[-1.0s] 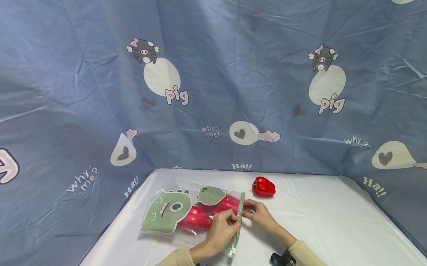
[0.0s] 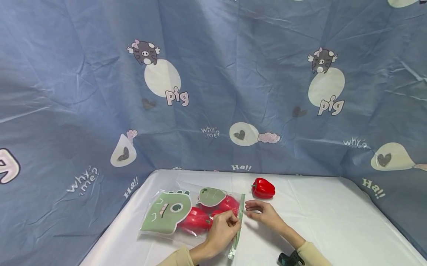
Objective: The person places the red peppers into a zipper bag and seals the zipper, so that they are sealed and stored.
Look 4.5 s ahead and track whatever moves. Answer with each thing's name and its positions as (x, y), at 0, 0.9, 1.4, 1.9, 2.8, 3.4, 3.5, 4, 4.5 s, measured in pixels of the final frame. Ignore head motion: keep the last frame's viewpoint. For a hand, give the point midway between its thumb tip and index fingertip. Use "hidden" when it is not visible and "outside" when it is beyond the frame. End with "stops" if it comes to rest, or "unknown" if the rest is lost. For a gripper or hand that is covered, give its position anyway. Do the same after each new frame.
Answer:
right hand: (242, 209) (260, 200) (264, 193) (267, 189) (266, 187) (265, 190) stops

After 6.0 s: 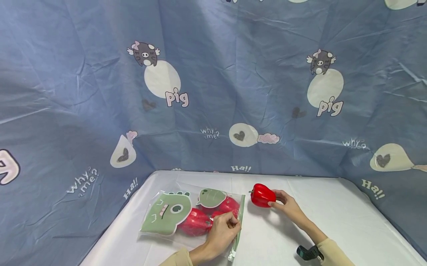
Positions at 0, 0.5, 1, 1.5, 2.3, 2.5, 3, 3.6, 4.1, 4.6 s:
red bell pepper: (226, 205) (226, 205) (226, 205) (226, 205) (210, 201) (207, 201) (202, 199) (201, 198) (196, 197) (193, 197)
red bell pepper: (264, 196) (263, 203) (259, 210) (256, 213) (249, 214) (248, 214) (244, 212) (241, 212) (235, 208) (230, 207)
right hand: (265, 197) (265, 204) (261, 210) (259, 213) (250, 213) (249, 212) (247, 212) (245, 212) (240, 211) (237, 210)

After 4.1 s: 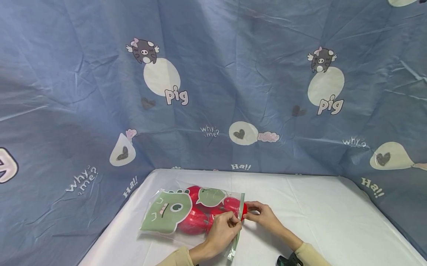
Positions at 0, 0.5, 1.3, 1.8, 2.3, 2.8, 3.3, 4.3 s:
left hand: (236, 225) (236, 225) (236, 225) (237, 225) (238, 226) (231, 230) (226, 265) (230, 259)
right hand: (240, 209) (237, 209) (234, 208) (237, 210) (245, 211) (244, 217) (238, 238) (233, 251)

